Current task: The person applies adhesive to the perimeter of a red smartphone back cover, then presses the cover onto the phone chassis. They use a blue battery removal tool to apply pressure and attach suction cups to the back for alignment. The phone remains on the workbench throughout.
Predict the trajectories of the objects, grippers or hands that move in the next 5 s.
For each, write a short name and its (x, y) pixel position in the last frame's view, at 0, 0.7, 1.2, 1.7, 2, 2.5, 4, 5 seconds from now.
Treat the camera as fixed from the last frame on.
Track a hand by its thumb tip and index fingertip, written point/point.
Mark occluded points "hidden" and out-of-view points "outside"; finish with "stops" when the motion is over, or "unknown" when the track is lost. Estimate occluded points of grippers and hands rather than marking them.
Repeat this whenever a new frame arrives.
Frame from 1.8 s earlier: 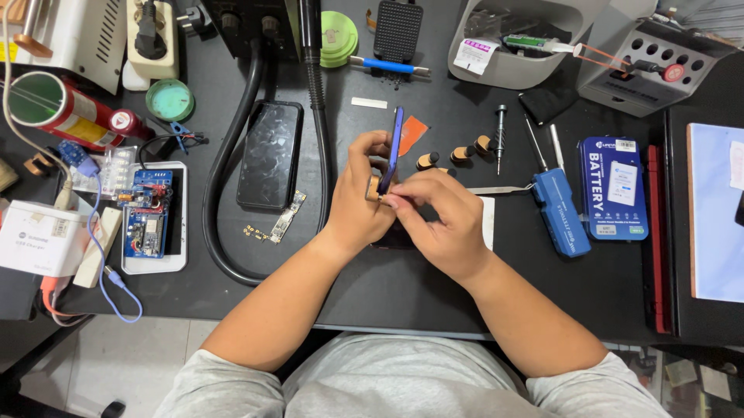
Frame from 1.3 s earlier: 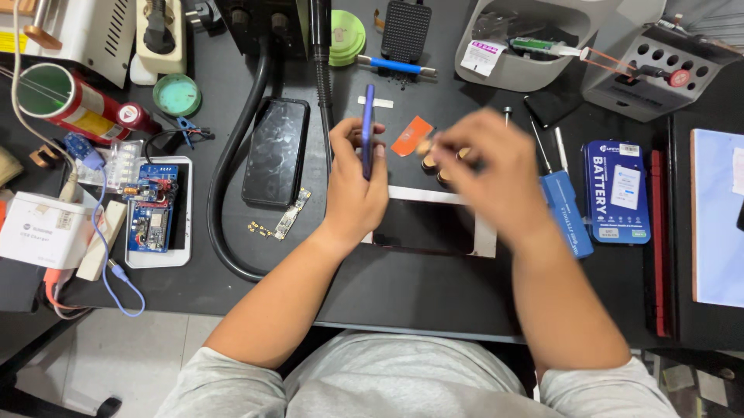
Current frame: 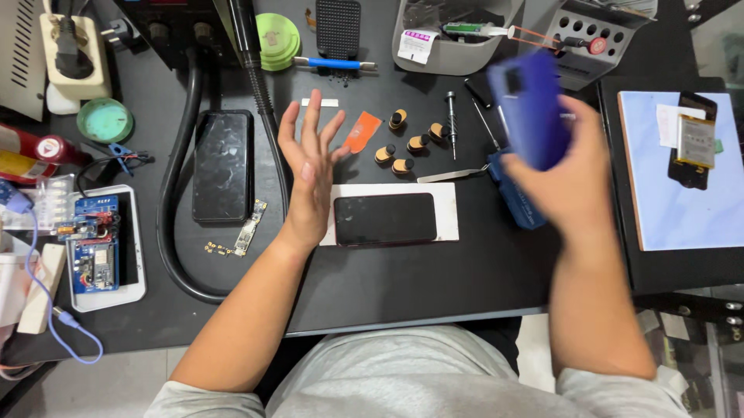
blue smartphone: (530, 110) (560, 150) (559, 153) (562, 159) stops
red smartphone: (385, 219) (385, 219) (385, 219) (385, 219) (381, 222) (397, 180) (413, 176) (413, 191)
left hand: (312, 162)/(297, 99) (306, 164)/(292, 96) (318, 161)/(314, 108) (342, 156)/(339, 129) (359, 157)/(352, 129) (387, 187)/(391, 174) (388, 209)/(390, 175) (391, 224)/(393, 201)
right hand: (507, 162)/(560, 104) (543, 183)/(592, 145) (543, 185)/(582, 156) (426, 244)/(423, 185) (410, 247)/(394, 186) (429, 195)/(454, 117) (426, 170)/(432, 156) (407, 226)/(413, 203)

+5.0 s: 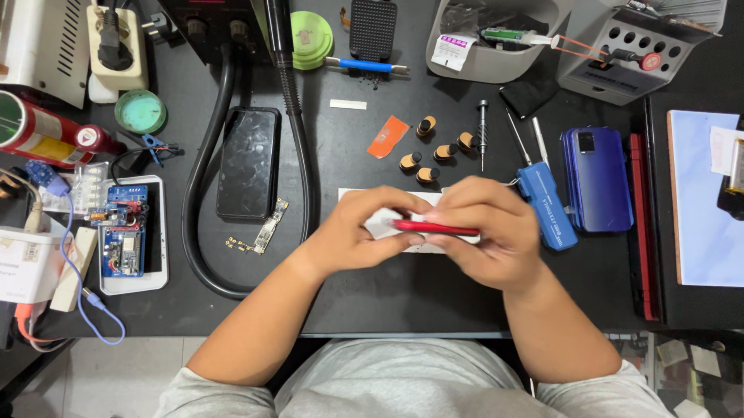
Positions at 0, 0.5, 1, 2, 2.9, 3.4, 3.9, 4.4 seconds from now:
red smartphone: (436, 229) (417, 205) (406, 205) (380, 202) (381, 206) stops
gold screw clamp with black knob: (467, 142) (467, 142) (467, 142) (467, 142) (424, 170) (423, 172) (417, 178) (414, 176)
left hand: (410, 232)/(413, 209) (409, 212)/(411, 176) (403, 214)/(395, 186) (389, 195)/(387, 174) (389, 167)/(393, 154) (395, 171)/(398, 159) (397, 174)/(404, 163) (394, 173)/(404, 164)
right hand: (426, 238)/(434, 215) (441, 191)/(444, 173) (425, 205)/(442, 190) (402, 200)/(409, 181) (430, 175)/(428, 154) (426, 182)/(425, 161) (421, 187)/(421, 167) (418, 188)/(427, 166)

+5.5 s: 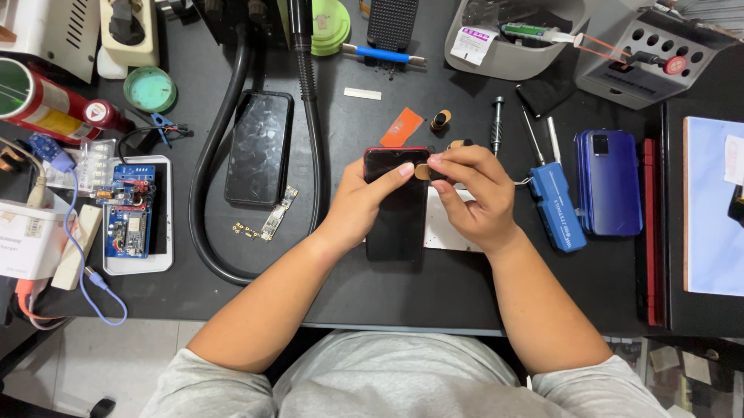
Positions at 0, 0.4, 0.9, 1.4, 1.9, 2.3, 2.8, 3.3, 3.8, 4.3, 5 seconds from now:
red smartphone: (396, 203) (399, 203) (395, 180) (410, 207) (409, 203) (409, 204) (409, 205) (397, 199) (401, 201) (394, 196) (364, 161)
gold screw clamp with black knob: (428, 172) (430, 172) (432, 169) (437, 173) (440, 175) (439, 175) (441, 182) (444, 182) (441, 180) (439, 179) (359, 121)
left hand: (406, 169)/(418, 159) (406, 169)/(418, 160) (411, 181)/(413, 153) (416, 203)/(431, 176) (420, 208)/(431, 182) (421, 206)/(433, 182) (424, 213)/(435, 186) (425, 214)/(440, 188) (423, 214)/(436, 188) (422, 213)/(438, 190) (343, 142)/(345, 115)
right hand: (432, 181)/(437, 164) (433, 179)/(442, 162) (434, 174)/(447, 163) (441, 184)/(442, 178) (439, 194)/(425, 187) (450, 193)/(432, 192) (447, 196)/(432, 199) (449, 192)/(434, 199) (454, 192)/(431, 199) (457, 188)/(431, 193) (397, 199)/(403, 174)

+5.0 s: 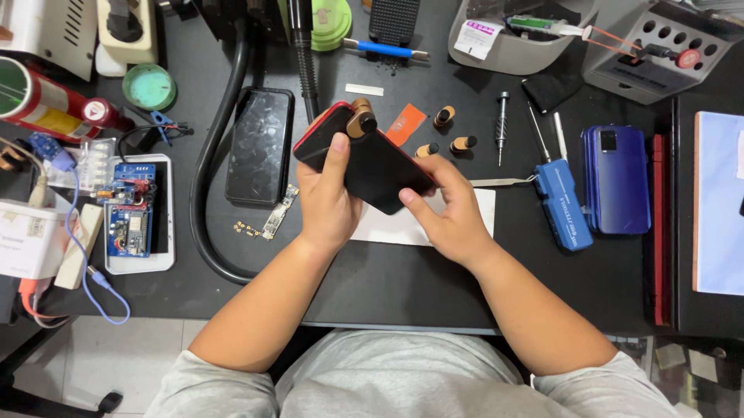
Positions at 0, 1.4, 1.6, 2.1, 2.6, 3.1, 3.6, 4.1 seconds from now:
red smartphone: (366, 159) (450, 131) (429, 117) (400, 166) (401, 200) (403, 201) (448, 171) (374, 123)
gold screw clamp with black knob: (362, 118) (405, 104) (374, 88) (346, 169) (363, 176) (373, 168) (408, 173) (366, 188)
left hand: (345, 140)/(347, 112) (408, 166)/(409, 136) (384, 151)/(389, 137) (390, 166)/(365, 121) (411, 177)/(394, 157) (414, 168)/(401, 142) (359, 135)/(401, 149) (389, 157)/(393, 133)
right hand: (400, 197)/(406, 172) (494, 141)/(498, 115) (433, 172)/(480, 135) (425, 185)/(426, 173) (429, 187)/(425, 173) (440, 176)/(436, 172) (462, 181)/(477, 180) (465, 156)/(476, 140)

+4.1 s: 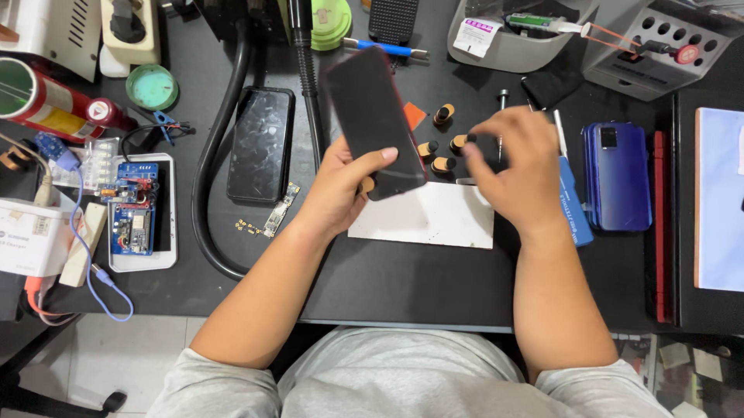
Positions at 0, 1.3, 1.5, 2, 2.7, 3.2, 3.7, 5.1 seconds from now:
red smartphone: (374, 122) (395, 129) (396, 129) (395, 131) (394, 132) (396, 135) (396, 136) (393, 129)
gold screw clamp with black knob: (443, 165) (439, 175) (435, 176) (429, 180) (427, 184) (427, 186) (427, 187) (431, 178)
right hand: (465, 154)/(475, 138) (446, 183)/(443, 161) (442, 186)/(438, 163) (440, 186)/(434, 167) (430, 199)/(426, 169) (429, 201)/(425, 173) (430, 202)/(424, 173) (432, 186)/(433, 165)

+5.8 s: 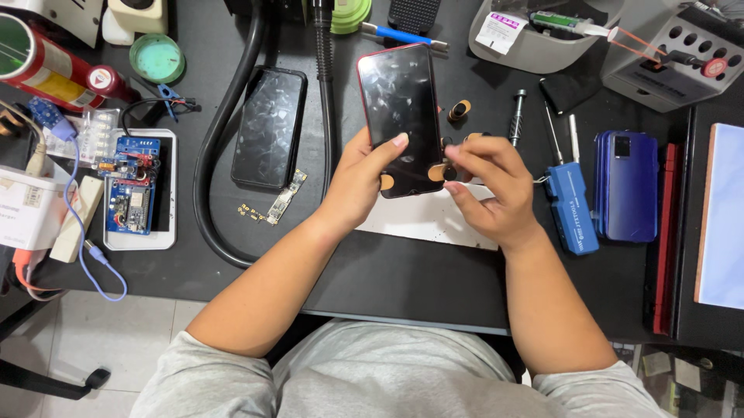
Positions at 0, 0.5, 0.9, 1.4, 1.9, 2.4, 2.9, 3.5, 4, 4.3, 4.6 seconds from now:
red smartphone: (402, 121) (401, 122) (400, 119) (402, 121) (425, 240) (448, 254) (435, 208) (389, 113) (415, 136) (420, 148) (417, 165)
gold screw clamp with black knob: (386, 181) (387, 181) (390, 185) (386, 183) hidden hidden hidden (388, 177) (391, 190) (392, 200) (386, 213)
gold screw clamp with black knob: (442, 173) (441, 171) (446, 174) (443, 176) (461, 180) (464, 182) (456, 164) (441, 155) (446, 187) (443, 201) (438, 218)
gold screw clamp with black knob: (474, 138) (474, 138) (474, 138) (474, 138) (474, 138) (474, 138) (474, 138) (478, 141) (496, 124) (477, 133) (467, 148)
left hand: (401, 139)/(417, 123) (401, 136)/(417, 119) (402, 142)/(412, 127) (401, 139)/(412, 129) (430, 224)/(427, 189) (438, 227)/(445, 208) (430, 195)/(427, 170) (394, 132)/(378, 92) (401, 135)/(410, 108) (419, 146)/(421, 111) (428, 154)/(422, 109)
right hand: (443, 180)/(451, 156) (444, 176)/(448, 161) (442, 177)/(444, 156) (447, 179)/(446, 162) (444, 188)/(479, 180) (457, 192)/(459, 189) (489, 161)/(464, 176) (466, 145)/(479, 120) (490, 132)/(499, 115) (474, 144)/(489, 121) (462, 154)/(474, 136)

